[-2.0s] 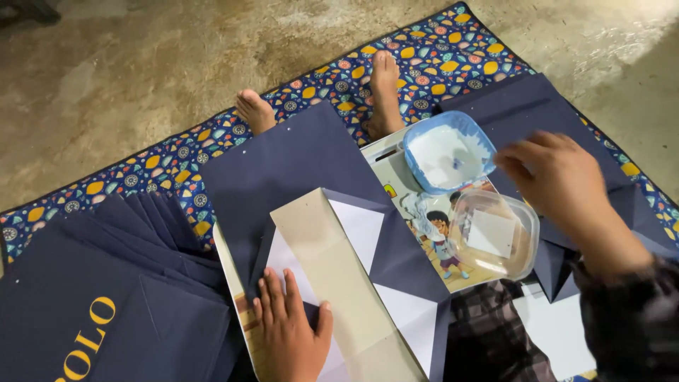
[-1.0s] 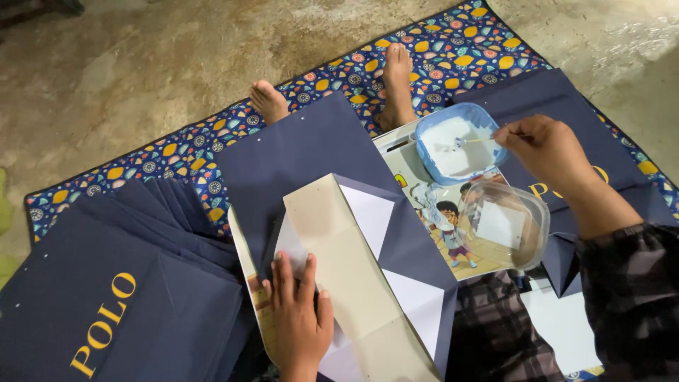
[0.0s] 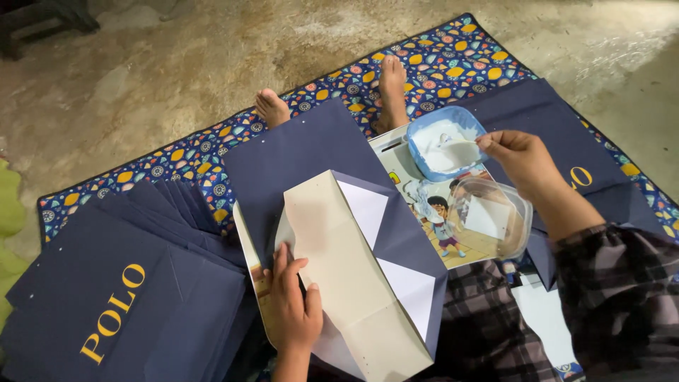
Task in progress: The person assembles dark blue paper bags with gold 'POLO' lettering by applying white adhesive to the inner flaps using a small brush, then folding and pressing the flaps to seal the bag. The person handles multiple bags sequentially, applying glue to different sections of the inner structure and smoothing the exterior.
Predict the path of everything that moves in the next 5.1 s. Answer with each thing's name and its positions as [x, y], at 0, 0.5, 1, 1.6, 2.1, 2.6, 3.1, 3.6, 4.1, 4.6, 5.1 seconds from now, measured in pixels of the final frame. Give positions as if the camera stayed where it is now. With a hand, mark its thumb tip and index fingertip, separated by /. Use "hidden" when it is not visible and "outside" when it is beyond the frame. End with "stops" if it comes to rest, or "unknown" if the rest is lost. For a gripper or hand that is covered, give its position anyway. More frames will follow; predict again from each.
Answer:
small thin glue brush: [466, 142] [476, 150] [468, 153] [461, 161] [461, 160] [454, 165] [452, 166] [451, 170] [444, 176] [351, 255] [324, 270]
left hand: [312, 287]/[306, 263] [285, 299]/[282, 273] [286, 304]/[281, 277] [287, 300]/[282, 274] [286, 299]/[281, 274] [288, 299]/[283, 274] [289, 299]/[284, 274] [290, 300]/[284, 274] [290, 300]/[285, 274] [286, 298]/[280, 272] [289, 294]/[283, 269]
right hand: [482, 143]/[480, 144] [492, 158]/[490, 159] [481, 163]/[479, 167] [474, 171]/[467, 174] [474, 169]/[475, 173] [466, 173]/[468, 173] [468, 175]/[468, 177] [465, 178]/[466, 182] [456, 187]/[456, 192] [369, 253]/[365, 246] [336, 271]/[337, 267]

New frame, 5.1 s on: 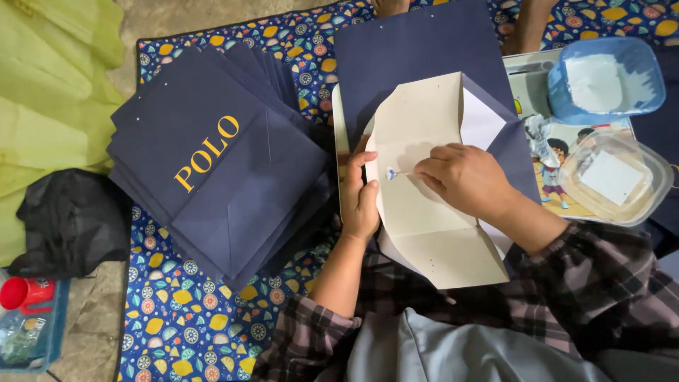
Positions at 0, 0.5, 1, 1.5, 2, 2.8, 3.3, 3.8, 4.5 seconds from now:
small thin glue brush: [410, 173] [408, 187] [392, 167] [398, 201] [444, 171] [447, 185] [442, 161] [454, 219] [441, 156]
right hand: [423, 177]/[425, 174] [425, 186]/[438, 189] [413, 158]/[420, 172] [408, 186]/[426, 195] [456, 157]/[460, 164] [466, 179]/[480, 192] [459, 157]/[466, 157] [476, 217]/[489, 227] [459, 149]/[471, 160]

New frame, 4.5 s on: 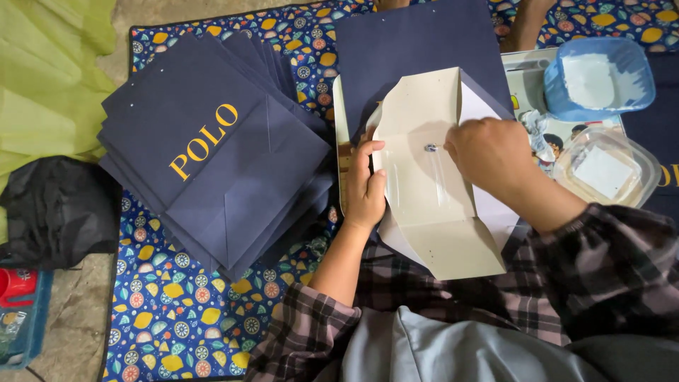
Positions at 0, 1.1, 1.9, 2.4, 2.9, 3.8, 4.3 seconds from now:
small thin glue brush: [441, 147] [398, 168] [406, 157] [410, 188] [407, 153] [402, 174] [400, 157]
right hand: [459, 141]/[471, 152] [411, 162]/[421, 171] [420, 147]/[425, 148] [422, 174]/[428, 177] [420, 143]/[425, 141] [420, 168]/[421, 168] [416, 153]/[415, 155]

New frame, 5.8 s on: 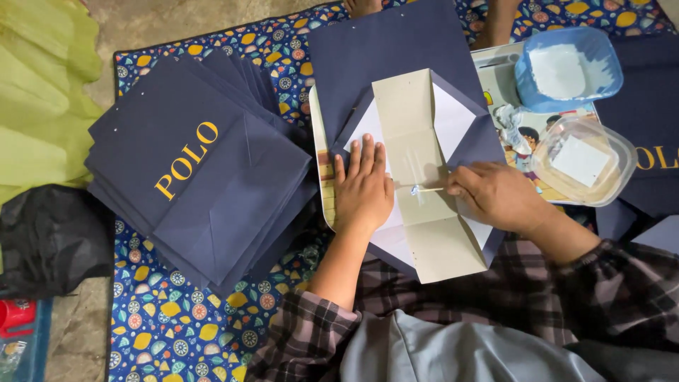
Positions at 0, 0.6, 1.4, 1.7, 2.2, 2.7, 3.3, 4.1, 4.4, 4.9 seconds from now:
small thin glue brush: [434, 190] [487, 152] [490, 191] [466, 137] [482, 180] [478, 159] [473, 139] [469, 139] [474, 158] [472, 159]
right hand: [454, 189]/[459, 184] [529, 142]/[530, 156] [523, 174]/[518, 184] [486, 133]/[488, 141] [493, 156]/[499, 163] [500, 156]/[500, 164] [481, 121]/[487, 129] [479, 120]/[484, 131] [490, 150]/[496, 154] [498, 149]/[499, 157]

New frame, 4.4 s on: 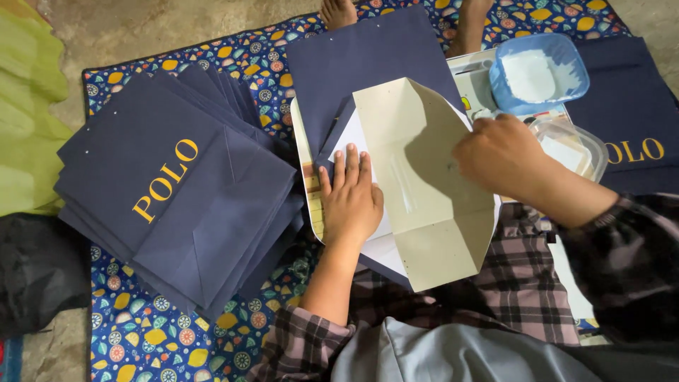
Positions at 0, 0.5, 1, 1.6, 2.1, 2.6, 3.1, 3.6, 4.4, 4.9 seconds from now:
small thin glue brush: [454, 164] [452, 166] [404, 155] [437, 183] [560, 161] [569, 169] stops
left hand: [374, 188]/[364, 156] [372, 187]/[365, 154] [375, 188]/[365, 156] [374, 187]/[366, 154] [373, 188]/[365, 155] [373, 188]/[364, 155] [375, 188]/[365, 156] [382, 209]/[365, 176] [383, 198]/[365, 163] [382, 181]/[365, 150]
right hand: [468, 156]/[475, 159] [476, 155]/[478, 163] [414, 150]/[426, 152] [460, 175]/[457, 180] [578, 166]/[582, 166] [461, 171]/[452, 134] [424, 200]/[427, 143] [424, 195]/[425, 143] [424, 196]/[426, 143] [418, 174]/[423, 136]

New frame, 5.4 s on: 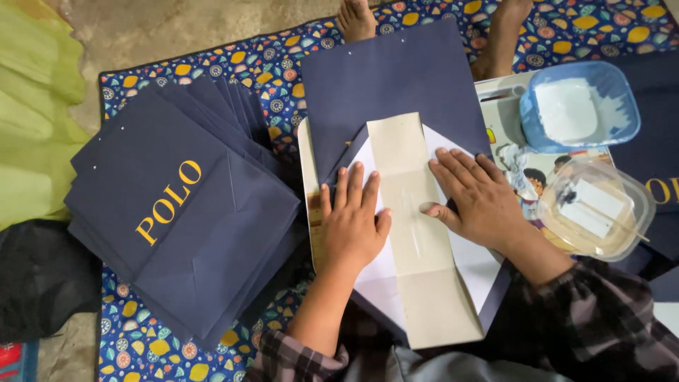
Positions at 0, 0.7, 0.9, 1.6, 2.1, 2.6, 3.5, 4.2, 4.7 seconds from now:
dark blue paper bag with open bottom flaps: [401, 178] [400, 183] [404, 193] [399, 197] [403, 199] stops
small thin glue brush: [607, 218] [607, 218] [607, 218] [603, 204] [391, 160] [356, 169] [350, 179] [344, 189] [373, 148]
left hand: [388, 215]/[375, 177] [383, 190]/[371, 153] [382, 199]/[373, 162] [388, 217]/[376, 182] [390, 214]/[380, 180] [392, 213]/[385, 184] [390, 209]/[384, 198] [389, 210]/[384, 200] [391, 213]/[387, 187]
right hand: [426, 212]/[432, 164] [409, 186]/[416, 132] [438, 211]/[444, 168] [615, 226]/[615, 217] [410, 160]/[406, 156] [370, 167]/[367, 164] [364, 178]/[373, 178] [358, 188]/[364, 184] [390, 154]/[393, 148]

